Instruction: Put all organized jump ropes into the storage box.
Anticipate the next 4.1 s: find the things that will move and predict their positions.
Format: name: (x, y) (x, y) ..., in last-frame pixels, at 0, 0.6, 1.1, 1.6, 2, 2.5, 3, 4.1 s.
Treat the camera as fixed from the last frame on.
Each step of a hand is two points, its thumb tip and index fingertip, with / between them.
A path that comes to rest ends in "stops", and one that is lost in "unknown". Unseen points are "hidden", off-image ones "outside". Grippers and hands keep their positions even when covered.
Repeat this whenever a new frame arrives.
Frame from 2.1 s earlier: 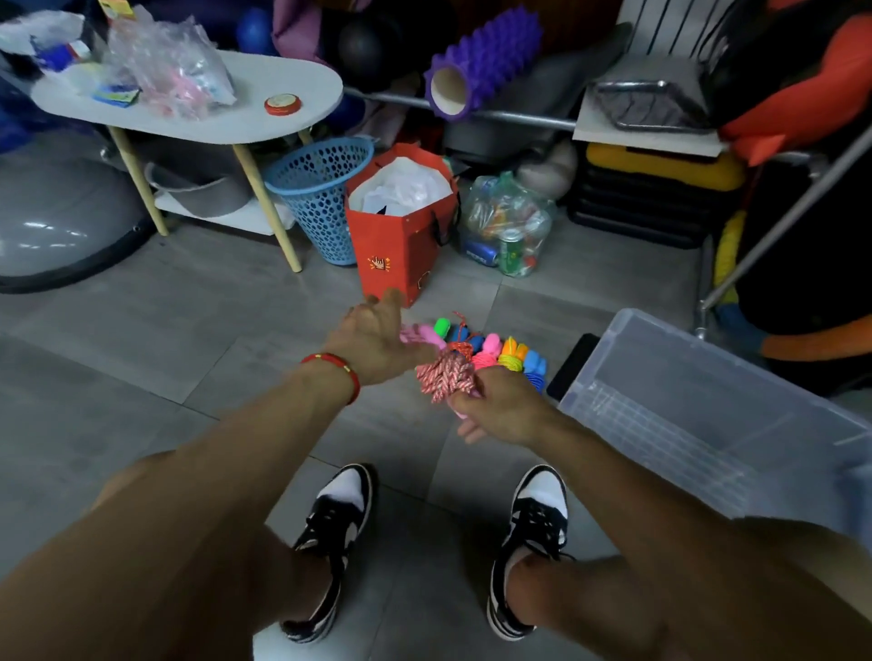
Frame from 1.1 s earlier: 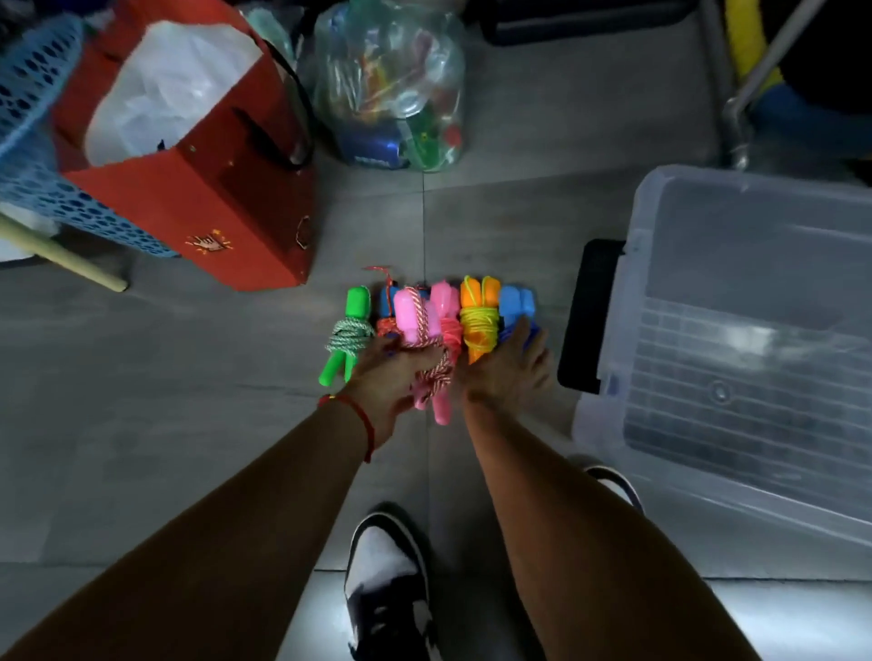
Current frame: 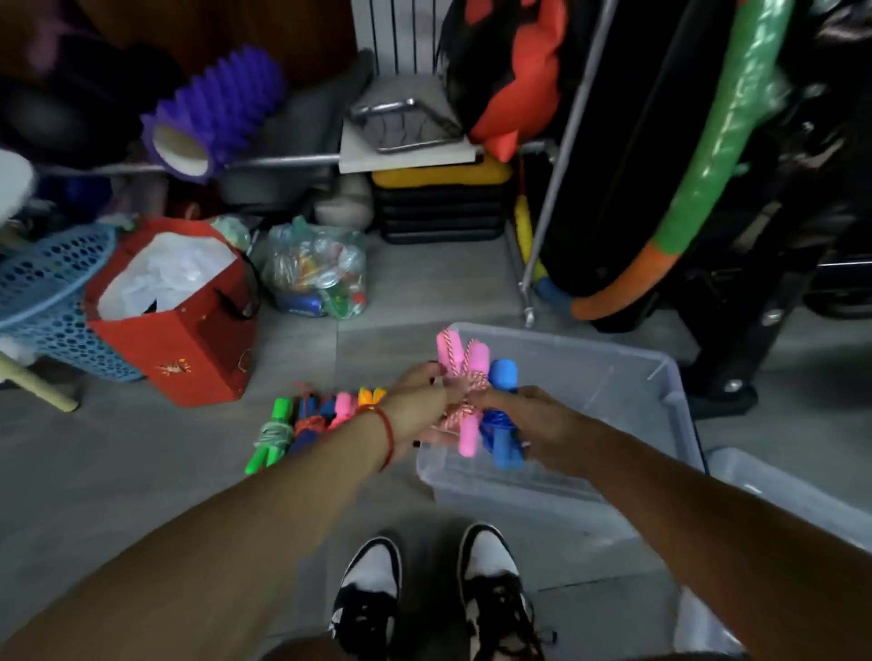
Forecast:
pink jump rope with red-white striped cord: (463, 391) (472, 404) (465, 408) (466, 422) stops
pink jump rope with pink cord: (343, 410) (343, 410) (343, 410) (343, 410) (343, 410) (343, 410) (298, 426) (517, 413)
orange jump rope with yellow cord: (371, 401) (371, 401) (371, 401) (371, 401) (371, 401) (370, 421) (333, 430) (545, 433)
left hand: (471, 386)/(470, 386) (489, 389)/(471, 394) (478, 424)/(470, 417) (376, 431)/(380, 419) (332, 430)/(331, 424) (359, 426)/(334, 415) (315, 444)/(300, 422) (520, 415)/(516, 403)
right hand: (465, 396)/(473, 416) (493, 434)/(491, 429) (494, 437)/(503, 423) (438, 381)/(430, 376) (338, 426)/(371, 415) (356, 417)/(372, 411) (313, 441)/(323, 440) (538, 440)/(542, 441)

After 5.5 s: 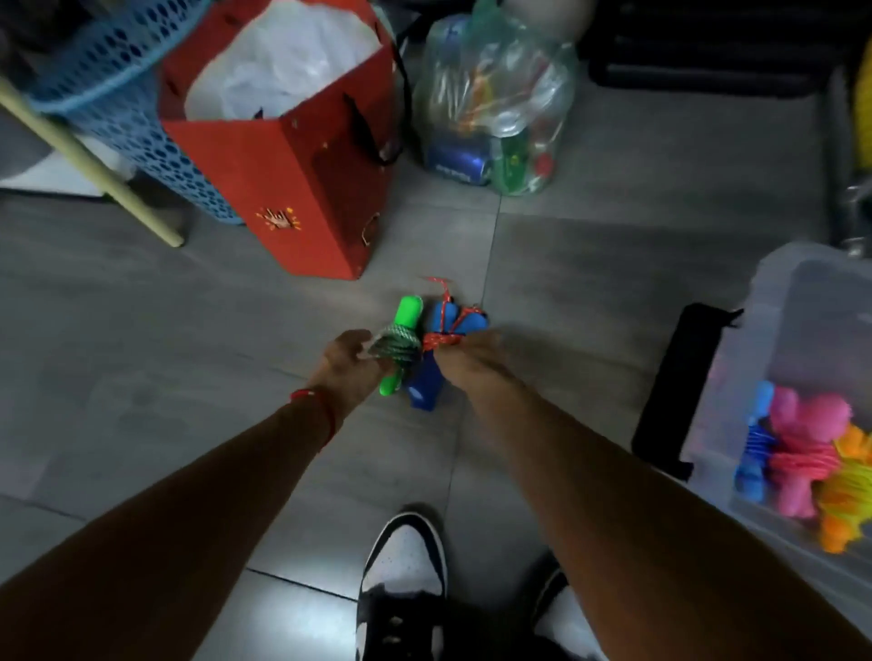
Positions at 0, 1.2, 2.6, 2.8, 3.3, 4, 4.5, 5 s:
green jump rope: (398, 345) (785, 438) outside outside outside stops
dark blue jump rope with red cord: (441, 350) outside outside outside outside stops
left hand: (398, 361)/(370, 336) outside outside outside outside outside unknown
right hand: (433, 333)/(453, 334) outside outside outside outside outside unknown

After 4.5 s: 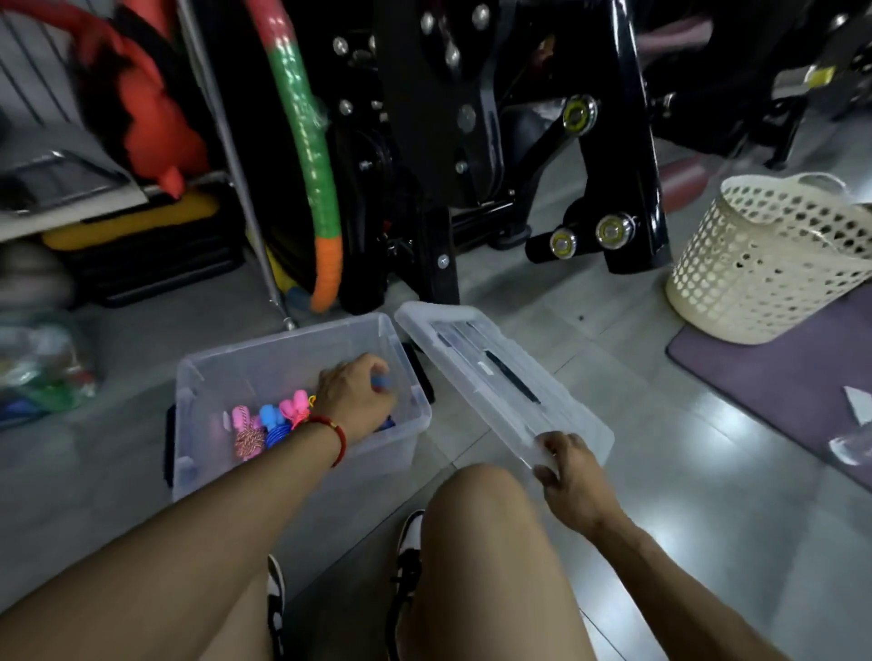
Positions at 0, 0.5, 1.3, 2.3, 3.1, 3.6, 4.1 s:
clear lid with black handle: (507, 383) (301, 396) (307, 394) (272, 456) (265, 438) (254, 438) (256, 432)
clear plastic storage box: (297, 406) (297, 406) (297, 406) (274, 468) (259, 443) stops
left hand: (386, 393)/(386, 373) (168, 402)/(160, 428) (194, 471)/(171, 466) (213, 520)/(186, 468) (304, 478)/(271, 426) (261, 466)/(240, 419) (141, 495)/(117, 529)
right hand: (539, 470)/(540, 445) (413, 400)/(387, 379) (375, 394)/(407, 366) (388, 425)/(395, 401) (351, 381)/(368, 364) (298, 401)/(295, 361) (248, 495)/(212, 457)

